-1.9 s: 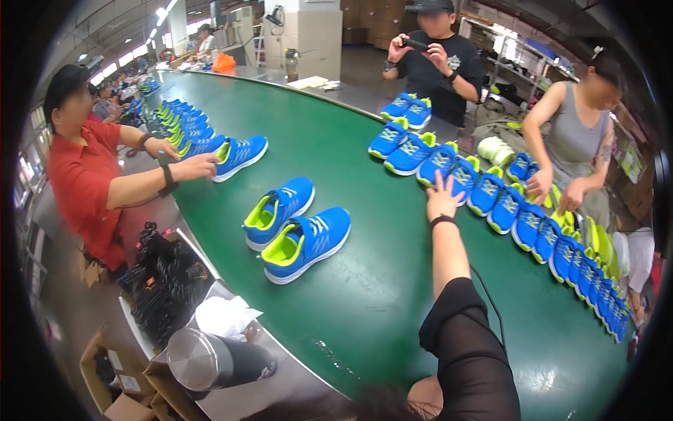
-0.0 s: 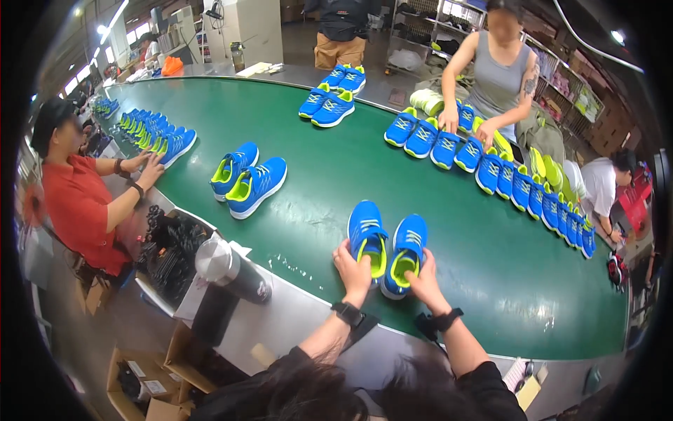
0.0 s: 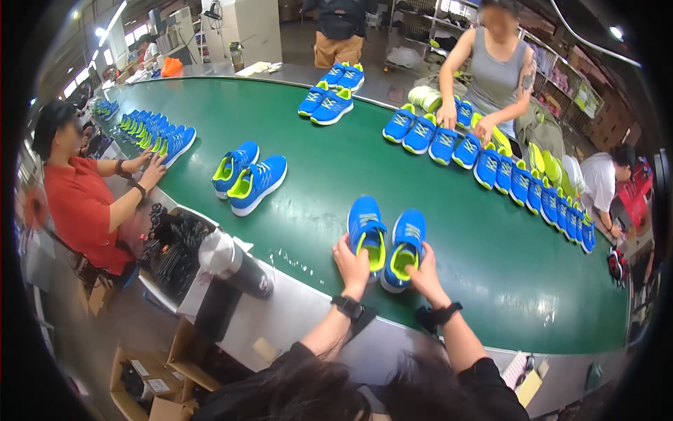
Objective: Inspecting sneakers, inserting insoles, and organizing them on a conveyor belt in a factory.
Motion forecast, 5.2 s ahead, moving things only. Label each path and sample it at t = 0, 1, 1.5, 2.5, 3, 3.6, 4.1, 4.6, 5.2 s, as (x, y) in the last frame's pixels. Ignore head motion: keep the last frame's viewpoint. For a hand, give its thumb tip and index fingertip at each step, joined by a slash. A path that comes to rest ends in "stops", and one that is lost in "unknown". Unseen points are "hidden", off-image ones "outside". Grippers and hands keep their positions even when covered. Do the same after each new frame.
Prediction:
blue sneaker with lime lining: (366, 232) (354, 335) (366, 341) (348, 334) (355, 331) (281, 159) stops
blue sneaker with lime lining: (404, 248) (411, 355) (416, 360) (412, 356) (392, 350) (298, 181) stops
blue sneaker with lime lining: (399, 124) (399, 124) (399, 124) (399, 124) (399, 124) (399, 124) (375, 113) (400, 222) (449, 278)
blue sneaker with lime lining: (420, 135) (420, 135) (420, 135) (420, 135) (420, 135) (420, 135) (402, 119) (431, 208) (464, 250)
left hand: (361, 249)/(345, 235) (341, 384)/(349, 363) (347, 393)/(343, 372) (351, 386)/(337, 364) (384, 401)/(378, 384) (384, 245)/(372, 220) (439, 288)/(439, 280) (449, 279)/(451, 274) (426, 256)/(423, 251)
right hand: (407, 266)/(427, 242) (419, 385)/(435, 356) (449, 356)/(455, 340) (414, 385)/(437, 346) (418, 360)/(423, 346) (426, 291)/(423, 277) (381, 137)/(372, 133) (453, 266)/(441, 263) (426, 285)/(433, 256)

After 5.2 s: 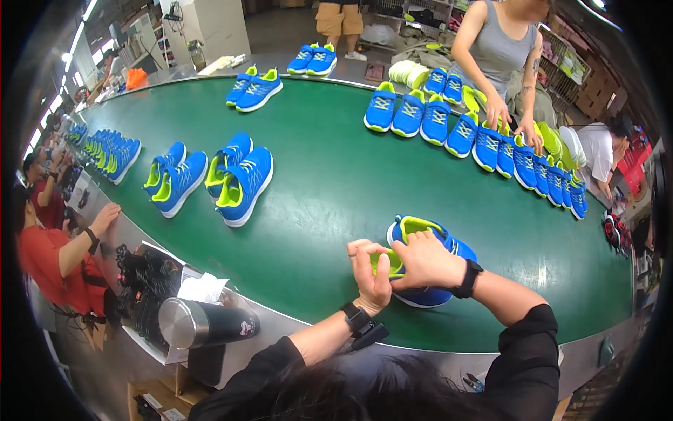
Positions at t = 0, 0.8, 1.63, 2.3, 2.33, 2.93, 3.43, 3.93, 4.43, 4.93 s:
blue sneaker with lime lining: (412, 282) (418, 367) (447, 384) (431, 372) (431, 372) (366, 268) (308, 200) stops
blue sneaker with lime lining: (433, 242) (376, 340) (381, 396) (387, 376) (387, 376) (324, 257) (265, 199) stops
blue sneaker with lime lining: (380, 108) (380, 108) (380, 108) (380, 108) (380, 108) (380, 108) (380, 108) (360, 109) (368, 146) (444, 289)
blue sneaker with lime lining: (408, 114) (408, 114) (408, 114) (408, 114) (408, 114) (408, 114) (408, 114) (388, 108) (393, 127) (414, 262)
left hand: (386, 255)/(383, 249) (367, 363)/(348, 336) outside/(365, 407) (372, 408)/(372, 393) (369, 405)/(370, 392) (357, 348)/(362, 348) (431, 268)/(431, 268) (448, 288)/(449, 283) (441, 269)/(444, 266) (483, 317)/(487, 310)
right hand: (395, 283)/(401, 249) (418, 376)/(438, 347) (460, 392)/(472, 372) (448, 388)/(460, 364) (441, 394)/(450, 372) (332, 301)/(351, 264) (365, 140)/(365, 128) (370, 122)/(374, 113) (395, 159)/(400, 147) (435, 140)/(448, 133)

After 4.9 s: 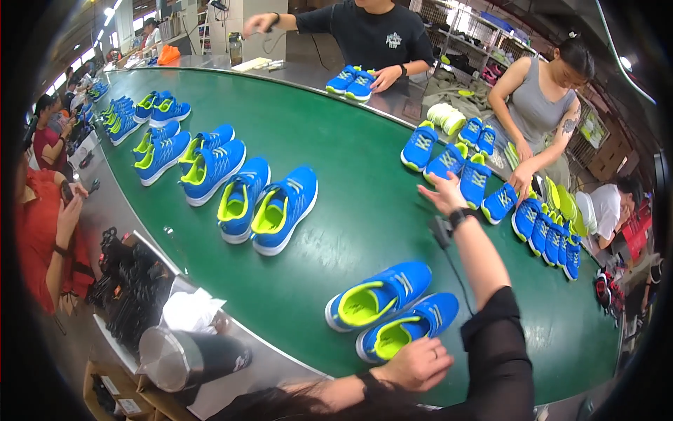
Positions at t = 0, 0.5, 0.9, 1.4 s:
blue sneaker with lime lining: (420, 147) (417, 145) (412, 153) (526, 276)
blue sneaker with lime lining: (447, 163) (447, 164) (445, 165) (538, 315)
left hand: (444, 368)/(449, 361) (439, 377)/(437, 371) (443, 362)/(440, 358) (452, 328)/(449, 328)
right hand: (430, 177)/(446, 173) (418, 162)/(439, 166) (418, 168)/(435, 169) (563, 291)/(565, 276)

